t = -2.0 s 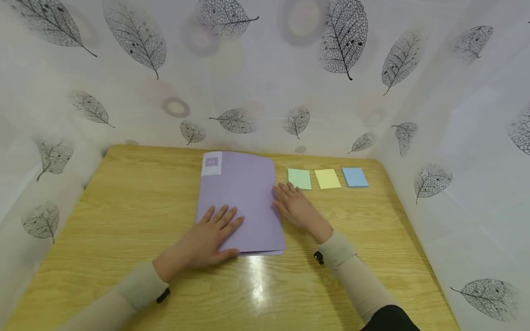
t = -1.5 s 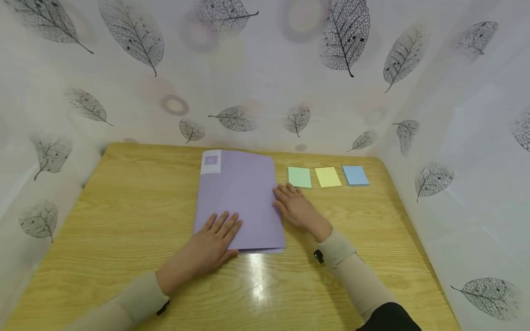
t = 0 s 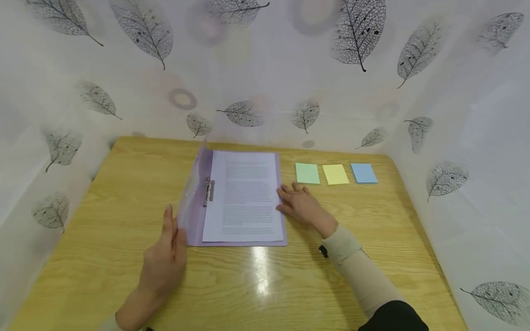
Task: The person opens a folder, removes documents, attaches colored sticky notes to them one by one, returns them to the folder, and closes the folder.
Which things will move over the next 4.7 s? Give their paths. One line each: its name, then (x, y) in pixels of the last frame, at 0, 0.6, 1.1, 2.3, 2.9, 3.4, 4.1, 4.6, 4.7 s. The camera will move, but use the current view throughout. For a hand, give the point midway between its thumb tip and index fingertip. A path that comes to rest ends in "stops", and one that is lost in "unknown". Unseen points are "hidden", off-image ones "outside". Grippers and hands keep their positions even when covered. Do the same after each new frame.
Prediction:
purple folder: (209, 197) (199, 193) stops
left hand: (174, 220) (130, 217) (98, 226) (200, 200) (206, 202) (204, 205) (204, 208) (204, 203) (203, 200)

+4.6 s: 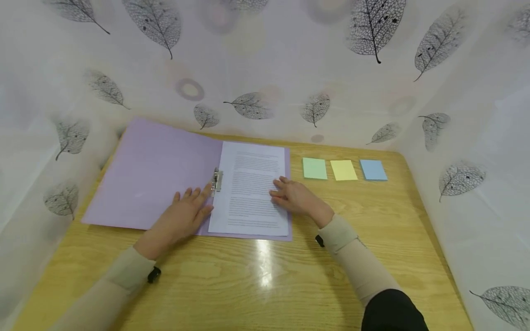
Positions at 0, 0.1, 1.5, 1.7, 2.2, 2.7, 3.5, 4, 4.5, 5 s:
purple folder: (206, 185) (206, 185) (204, 185) (204, 184) (204, 185) (204, 185) (204, 186) (203, 186) (193, 185) (173, 188)
stack of printed white documents: (251, 187) (251, 187) (251, 187) (251, 187) (251, 187) (251, 187) (251, 187) (256, 187) (261, 188) (263, 188)
left hand: (210, 196) (209, 193) (217, 166) (217, 167) (214, 172) (214, 174) (215, 175) (214, 176) (204, 177) (184, 180)
right hand: (272, 196) (271, 196) (272, 197) (272, 197) (272, 197) (260, 199) (211, 223) (217, 224) (224, 226) (226, 225)

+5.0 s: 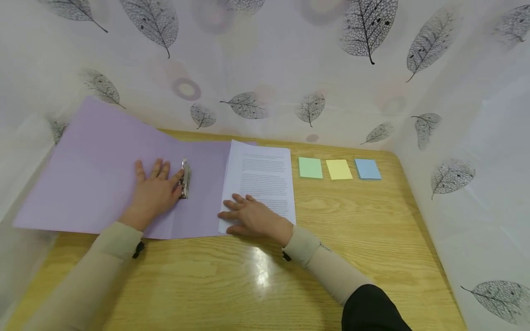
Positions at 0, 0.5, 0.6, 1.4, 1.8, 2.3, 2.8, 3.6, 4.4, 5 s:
purple folder: (170, 187) (160, 185) (158, 185) (144, 183) (138, 183) (133, 183) (138, 182) stops
left hand: (181, 179) (172, 178) (171, 178) (154, 178) (148, 178) (143, 175) (180, 167) (235, 180) unknown
right hand: (222, 224) (224, 223) (224, 223) (224, 221) (229, 221) (230, 220) (229, 217) (277, 202) (309, 171) (307, 170)

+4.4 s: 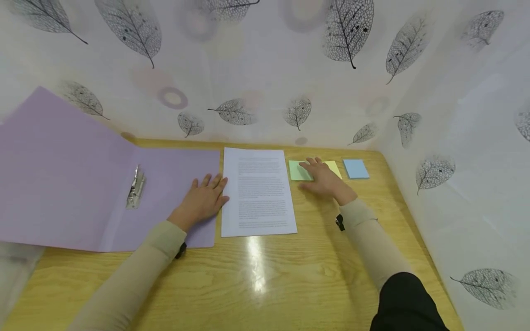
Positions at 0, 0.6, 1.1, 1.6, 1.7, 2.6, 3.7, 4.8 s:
green sticky note pad: (301, 170) (301, 170) (301, 170) (300, 172) (299, 173) (303, 163) (259, 187) (246, 196)
right hand: (299, 174) (297, 173) (297, 172) (296, 174) (295, 175) (300, 165) (254, 193) (252, 198)

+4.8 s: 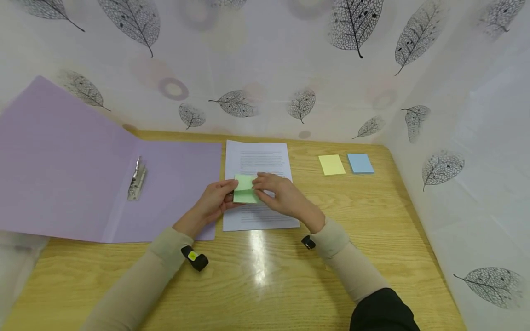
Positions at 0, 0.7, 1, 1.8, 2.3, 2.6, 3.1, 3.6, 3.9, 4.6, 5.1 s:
green sticky note pad: (247, 190) (248, 194) (249, 194) (249, 195) (251, 199) (248, 201) (249, 200) (235, 207) (224, 214) (237, 215) (237, 215)
single green sticky note: hidden (248, 187) (248, 186) (249, 183) (253, 175) (266, 162) (265, 166) (262, 169) (259, 169) (255, 173) (248, 179)
left hand: (239, 182) (238, 186) (240, 187) (239, 190) (242, 195) (239, 198) (239, 196) (224, 203) (215, 209) (224, 219) (236, 174)
right hand: (253, 192) (255, 193) (255, 191) (259, 184) (263, 178) (274, 168) (273, 170) (270, 173) (269, 172) (264, 176) (259, 183)

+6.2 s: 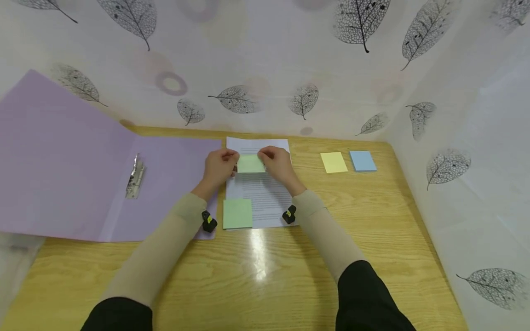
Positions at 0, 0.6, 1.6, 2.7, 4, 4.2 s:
left hand: (238, 155) (237, 153) (240, 153) (243, 165) (246, 199) (242, 227)
right hand: (258, 154) (256, 151) (254, 153) (250, 162) stops

